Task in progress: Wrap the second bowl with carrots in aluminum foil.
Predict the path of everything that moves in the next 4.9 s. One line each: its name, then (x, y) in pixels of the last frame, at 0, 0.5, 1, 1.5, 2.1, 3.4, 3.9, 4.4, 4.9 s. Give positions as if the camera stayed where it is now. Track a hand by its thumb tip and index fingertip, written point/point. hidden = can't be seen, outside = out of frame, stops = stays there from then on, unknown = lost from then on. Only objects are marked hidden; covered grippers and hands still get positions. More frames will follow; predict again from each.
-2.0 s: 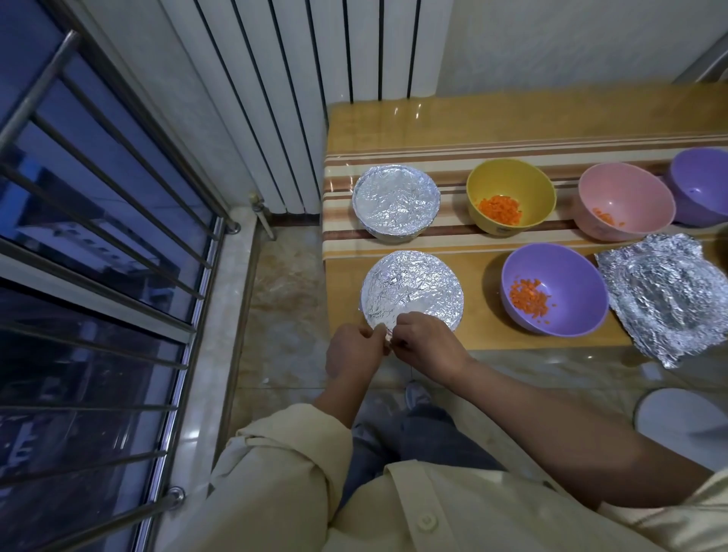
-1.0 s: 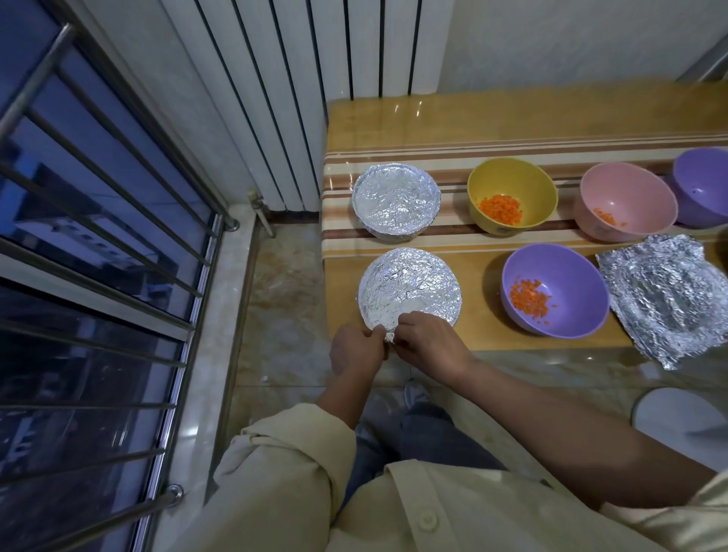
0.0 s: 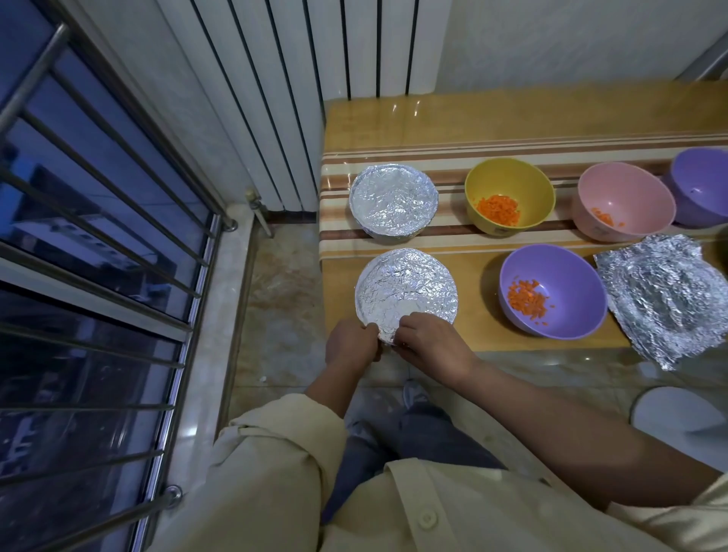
left hand: (373, 328)/(379, 349) (377, 326)/(389, 348) (373, 327)/(382, 345) (381, 320)/(382, 341) (379, 319)/(378, 343) (384, 309)/(378, 321) (380, 318)/(373, 318) (380, 324)/(380, 323) (377, 316)/(376, 316)
right hand: (402, 351)/(407, 347) (395, 341)/(403, 343) (403, 347)/(406, 342) (402, 346)/(406, 343) (397, 341)/(401, 340) (402, 345)/(406, 340) (398, 339)/(403, 339) (396, 340)/(402, 339) (392, 337)/(394, 333)

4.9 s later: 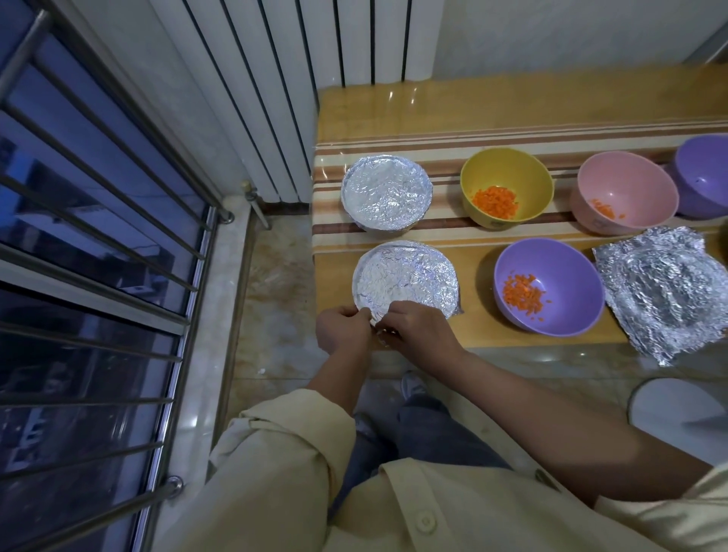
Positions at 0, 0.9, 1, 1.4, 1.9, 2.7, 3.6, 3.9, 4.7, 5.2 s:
left hand: (369, 312)/(368, 312) (371, 308)/(375, 325) (366, 313)/(373, 326) (362, 306)/(366, 316) (375, 314)/(383, 333) (382, 318)/(387, 333) (385, 315)/(387, 334) (388, 310)/(395, 338) (374, 312)/(377, 332) (388, 317)/(391, 332)
right hand: (384, 334)/(386, 331) (389, 330)/(396, 337) (389, 330)/(395, 337) (398, 336)/(405, 335) (393, 323)/(400, 331) (393, 323)/(399, 331) (402, 328)/(408, 330) (400, 327)/(404, 327) (401, 336)/(402, 324) (401, 333)/(406, 329)

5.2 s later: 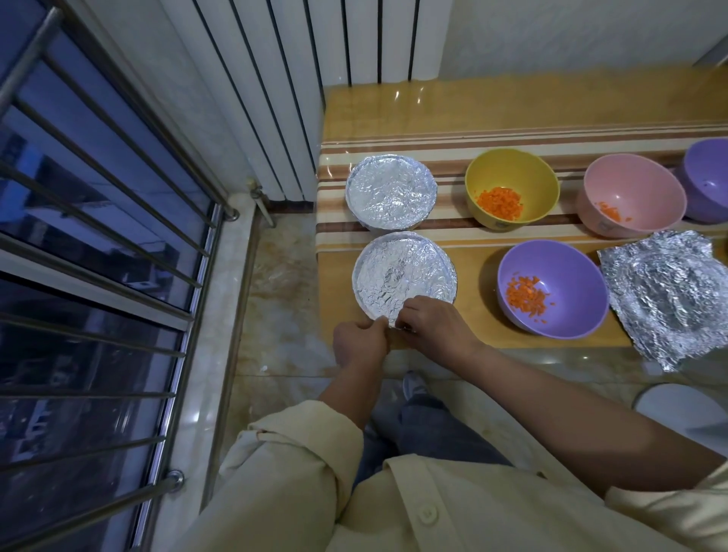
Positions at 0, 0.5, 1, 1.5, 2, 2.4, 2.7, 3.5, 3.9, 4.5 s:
left hand: (390, 317)/(393, 331) (386, 319)/(393, 323) (380, 313)/(382, 328) (390, 312)/(395, 331) (393, 318)/(393, 337) (392, 317)/(393, 337) (387, 317)/(386, 333) (387, 315)/(390, 334) (386, 313)/(390, 334) (376, 308)/(378, 331)

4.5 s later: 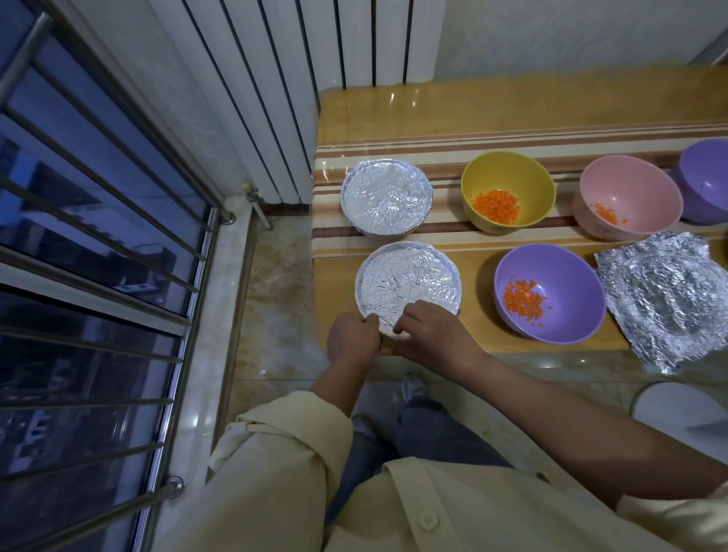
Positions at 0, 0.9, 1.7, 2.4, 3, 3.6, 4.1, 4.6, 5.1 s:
left hand: (372, 315)/(375, 338) (381, 324)/(389, 343) (374, 320)/(380, 341) (374, 315)/(376, 338) (390, 325)/(395, 347) (382, 324)/(382, 342) (393, 331)/(401, 354) (390, 325)/(393, 344) (392, 320)/(393, 348)
right hand: (400, 344)/(404, 333) (401, 339)/(408, 339) (405, 342)/(411, 341) (407, 346)/(410, 337) (401, 338)/(412, 340) (409, 346)/(414, 337) (408, 345)/(414, 341) (397, 345)/(404, 333) (407, 346)/(416, 344)

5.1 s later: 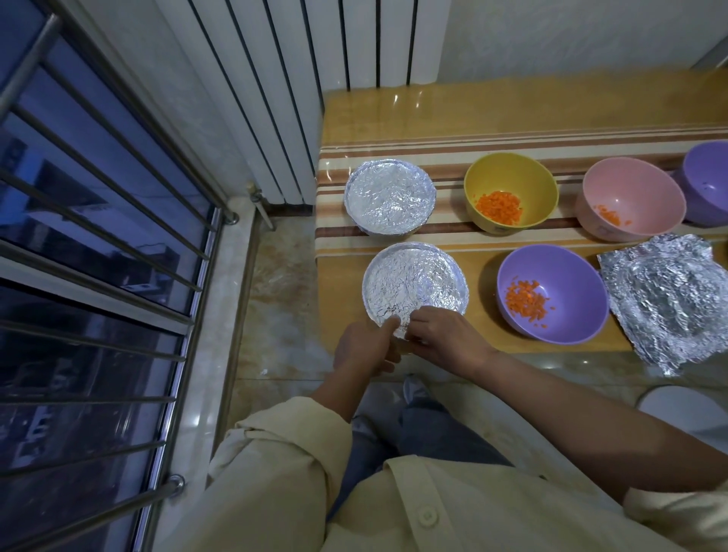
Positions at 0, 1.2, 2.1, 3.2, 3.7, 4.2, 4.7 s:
foil-covered bowl: (415, 289) (414, 290) (415, 287) (409, 284) (408, 289) (395, 305) (397, 308)
left hand: (394, 319)/(396, 346) (388, 320)/(392, 335) (389, 335)/(407, 346) (388, 326)/(400, 341) (384, 327)/(384, 343) (355, 320)/(354, 350) (347, 297)/(359, 289)
right hand: (409, 345)/(418, 343) (412, 345)/(421, 338) (414, 338)/(414, 337) (404, 337)/(410, 334) (401, 341)/(410, 336) (439, 271)/(439, 263) (441, 288)/(426, 280)

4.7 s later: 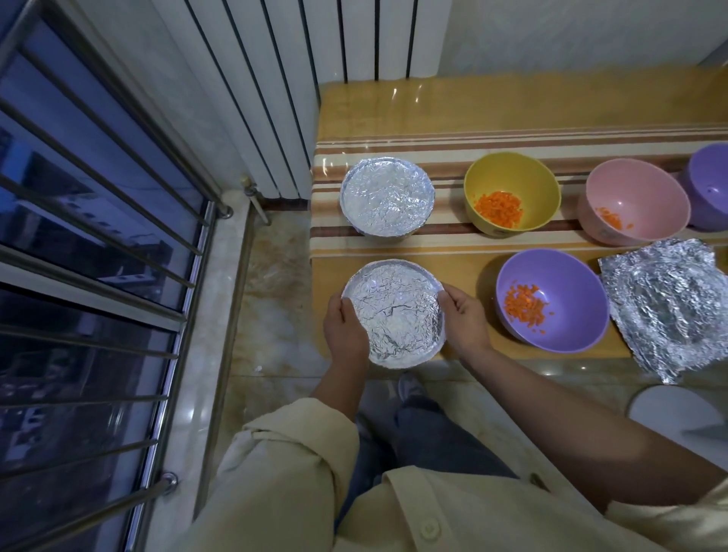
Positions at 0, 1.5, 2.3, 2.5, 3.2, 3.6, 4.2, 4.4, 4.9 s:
foil-covered bowl: (394, 313) (394, 325) (399, 331) (386, 318) (369, 310) (375, 318) (375, 317) stops
left hand: (342, 301)/(354, 293) (341, 294)/(351, 288) (350, 293)/(360, 285) (329, 292)/(337, 284) (312, 304)/(322, 303) (321, 302)/(323, 301) (320, 306)/(337, 319) (321, 306)/(335, 324) (320, 317)/(337, 329)
right hand: (438, 293)/(424, 285) (409, 271)/(400, 258) (392, 274)/(374, 275) (398, 259)/(394, 245) (410, 283)/(408, 274) (423, 294)/(422, 300) (414, 300)/(415, 316) (416, 300)/(413, 309) (422, 305)/(412, 314)

